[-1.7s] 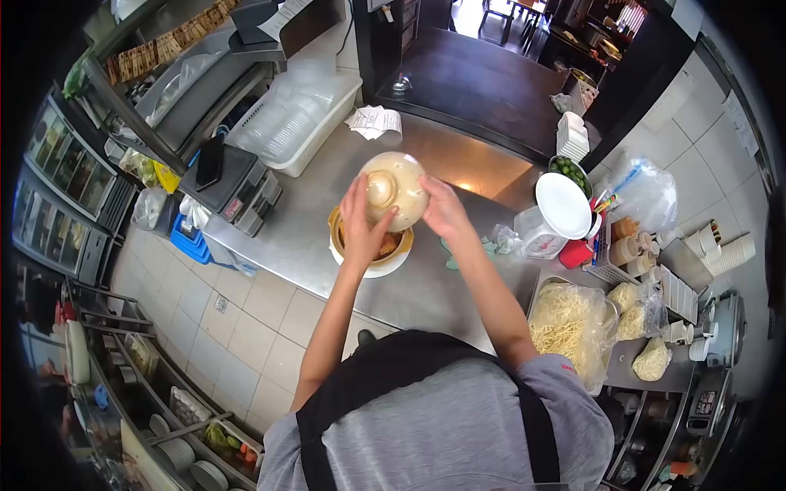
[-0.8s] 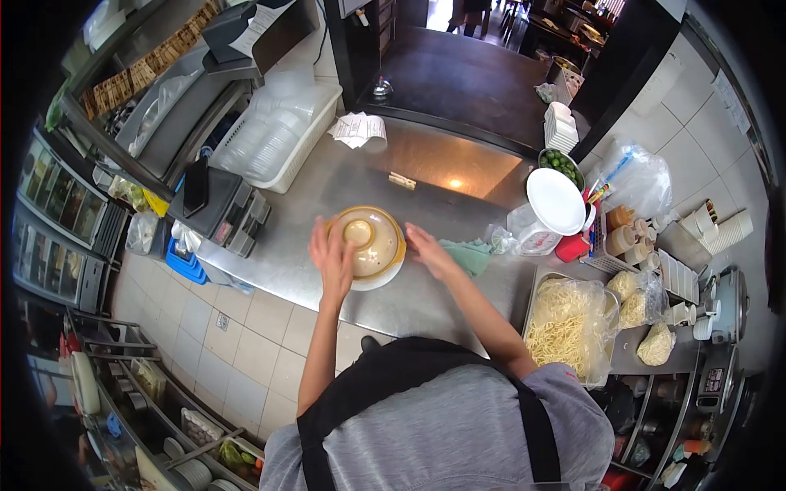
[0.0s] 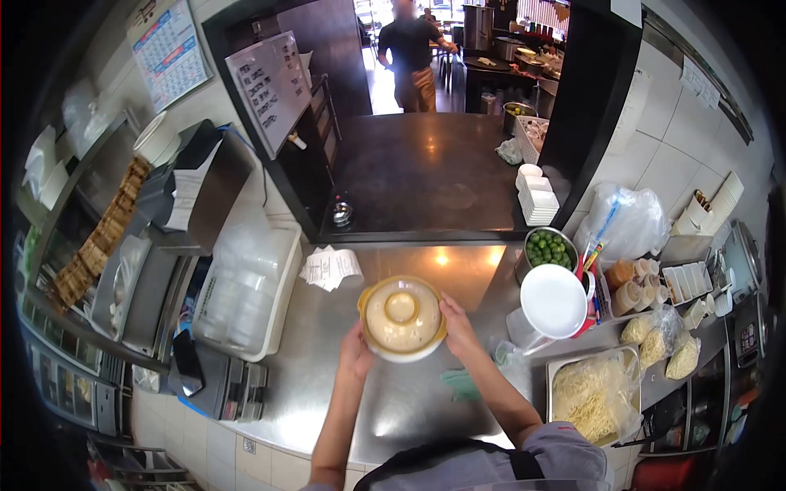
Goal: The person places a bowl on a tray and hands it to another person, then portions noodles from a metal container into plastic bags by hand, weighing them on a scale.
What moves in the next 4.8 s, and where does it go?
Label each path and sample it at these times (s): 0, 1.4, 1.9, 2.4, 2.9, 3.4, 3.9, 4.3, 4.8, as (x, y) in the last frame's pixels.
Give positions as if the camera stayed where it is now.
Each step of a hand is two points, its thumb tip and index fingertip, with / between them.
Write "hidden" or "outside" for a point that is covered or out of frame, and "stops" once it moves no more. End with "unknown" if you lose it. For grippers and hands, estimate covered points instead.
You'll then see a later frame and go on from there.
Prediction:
beige clay pot lid: (402, 314) (423, 130) stops
tan clay pot: (402, 320) (422, 139) stops
white underplate: (403, 328) (422, 146) stops
green cloth: (462, 384) (490, 387) (487, 391) (491, 390) (490, 387) (493, 392) (489, 390) (480, 391) (481, 389)
white order ticket: (691, 76) hidden hidden hidden (682, 75) (675, 91) (338, 278) (323, 254) (328, 258)
left hand: (360, 321)/(372, 314) (479, 393)/(485, 384) (491, 379)/(480, 376) (496, 389)/(485, 386) (495, 387)/(484, 387) (499, 395)/(472, 381) (331, 275)/(325, 266) (314, 252)/(310, 242) (349, 277)/(331, 271)
right hand: (441, 301)/(434, 290) (511, 436)/(504, 421) (630, 418)/(625, 405) (678, 168)/(680, 141) (662, 107)/(663, 82) (664, 131)/(663, 100) (476, 394)/(474, 371) (484, 393)/(482, 378) (484, 392)/(481, 377)

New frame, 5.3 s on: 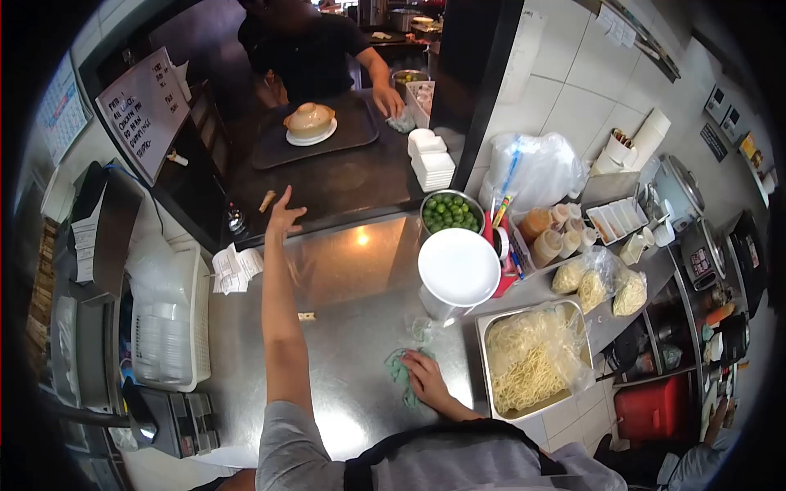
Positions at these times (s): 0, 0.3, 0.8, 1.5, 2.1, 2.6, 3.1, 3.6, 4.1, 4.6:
white order ticket: (608, 20) (608, 20) (608, 20) (601, 18) (583, 19) outside hidden hidden hidden outside
white order ticket: (619, 29) (619, 29) (619, 29) (619, 29) (619, 29) (619, 29) (602, 34) (582, 48) (557, 29) (556, 3)
left hand: (306, 208)/(291, 188) (371, 276)/(347, 235) (403, 359)/(384, 343) (392, 359)/(373, 352) stops
right hand: (412, 373)/(404, 359) (410, 374)/(402, 358) (576, 199)/(584, 157) (577, 32)/(584, 17) (587, 29)/(581, 16) outside (587, 47)/(594, 38) (593, 48)/(589, 45) (573, 30)/(567, 10) (605, 18)/(610, 9)

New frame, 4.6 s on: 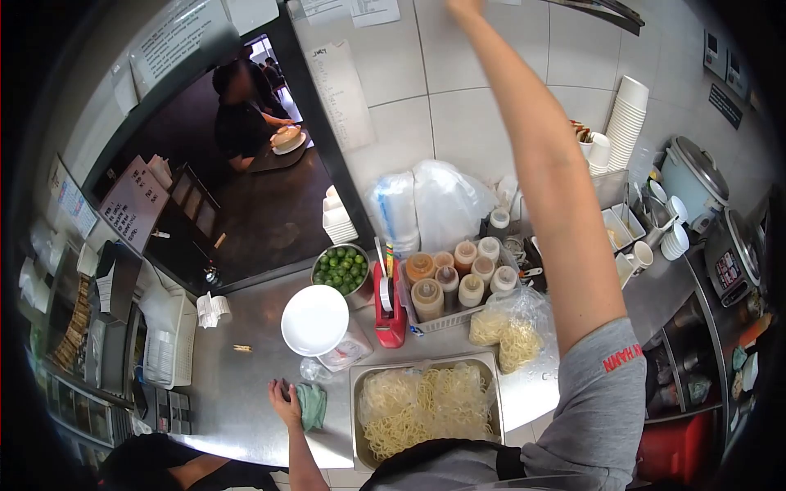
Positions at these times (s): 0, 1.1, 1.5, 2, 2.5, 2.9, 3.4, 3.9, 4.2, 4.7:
green cloth: (311, 405) (311, 405) (311, 405) (302, 417) outside stops
white order ticket: (505, 1) (410, 0) hidden hidden hidden hidden hidden hidden hidden hidden

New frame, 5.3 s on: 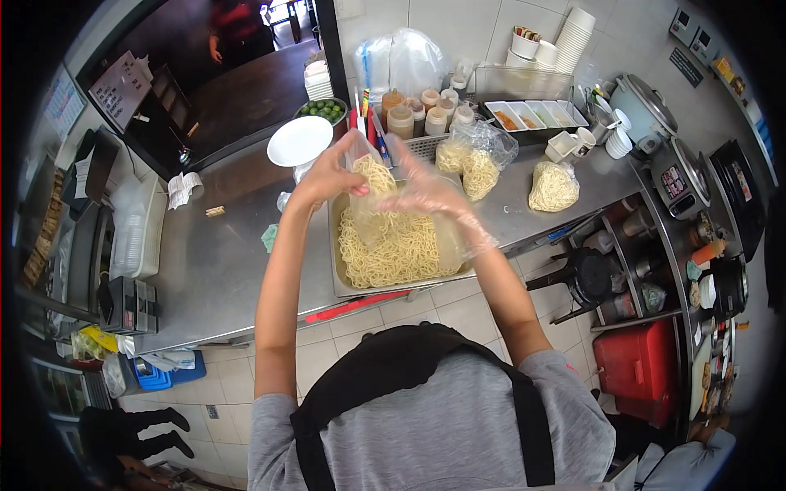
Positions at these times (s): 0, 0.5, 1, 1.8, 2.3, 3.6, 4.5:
clear plastic noodle portion bag: (371, 194) (360, 195) (367, 213) (354, 202) (356, 196) (283, 115) (316, 137)
handful of yellow noodles: (375, 178) (372, 168) (359, 144) (357, 197) (352, 221) (289, 129) (320, 141)
left hand: (361, 183)/(356, 137) (349, 189)/(346, 145) (359, 197)/(354, 160) (348, 200)/(343, 154) (346, 188)/(347, 143) (256, 61)/(264, 42) (299, 133)/(308, 125)
right hand: (380, 194)/(391, 149) (361, 115)/(364, 114) (336, 6)/(327, 4) (360, 215)/(369, 176) (347, 186)/(356, 179) (327, 101)/(333, 109) (335, 127)/(344, 132)

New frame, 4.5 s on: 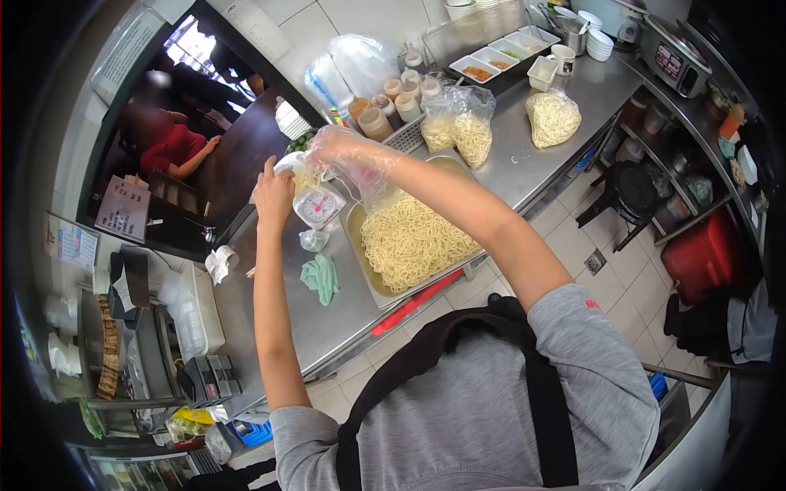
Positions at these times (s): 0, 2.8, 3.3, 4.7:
clear plastic noodle portion bag: (302, 176) (363, 238) (368, 245) (368, 245)
handful of yellow noodles: (303, 179) (368, 250) (370, 255) (372, 255)
left hand: (283, 180)/(287, 170) (330, 213)/(329, 211) (339, 220)/(335, 218) (349, 220)/(346, 220)
right hand: (309, 162)/(320, 161) (208, 38)/(219, 26) (353, 224)/(342, 208) (263, 154)/(281, 159)

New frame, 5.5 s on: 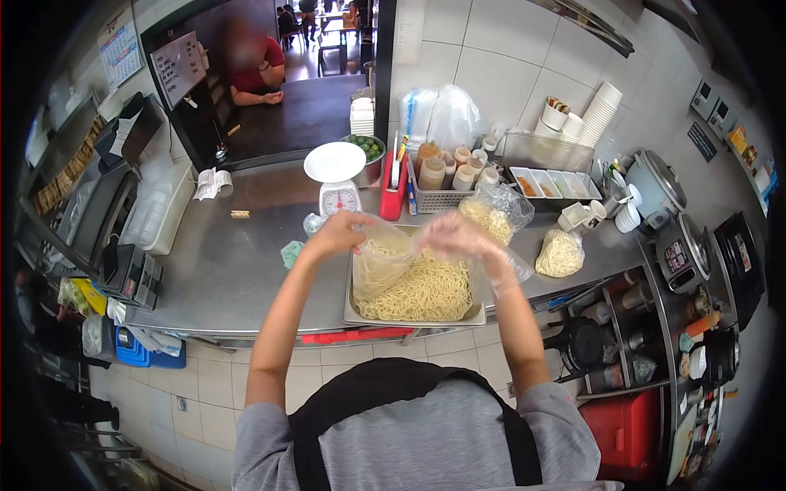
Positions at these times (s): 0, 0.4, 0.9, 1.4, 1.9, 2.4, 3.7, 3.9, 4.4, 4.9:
clear plastic noodle portion bag: (382, 259) (362, 165) (338, 153) (347, 162) (356, 151) (481, 253) (522, 218) stops
handful of yellow noodles: (379, 269) (362, 183) (333, 157) (343, 169) (352, 161) (476, 269) (523, 221) stops
left hand: (360, 240)/(376, 226) (335, 124)/(355, 111) (338, 129)/(349, 125) (365, 167)/(372, 149) (352, 130)/(359, 115) (484, 234)/(501, 217) (305, 284)/(301, 269) (329, 273)/(323, 257) (320, 299)/(320, 297) (378, 150)/(380, 134)
right hand: (424, 242)/(420, 246) (486, 104)/(466, 113) (429, 246)/(432, 217) (452, 263)/(456, 242) (472, 268)/(474, 247) (506, 261)/(504, 244) (535, 233)/(544, 217) (509, 265)/(513, 256) (516, 270)/(516, 267) (458, 263)/(453, 248)

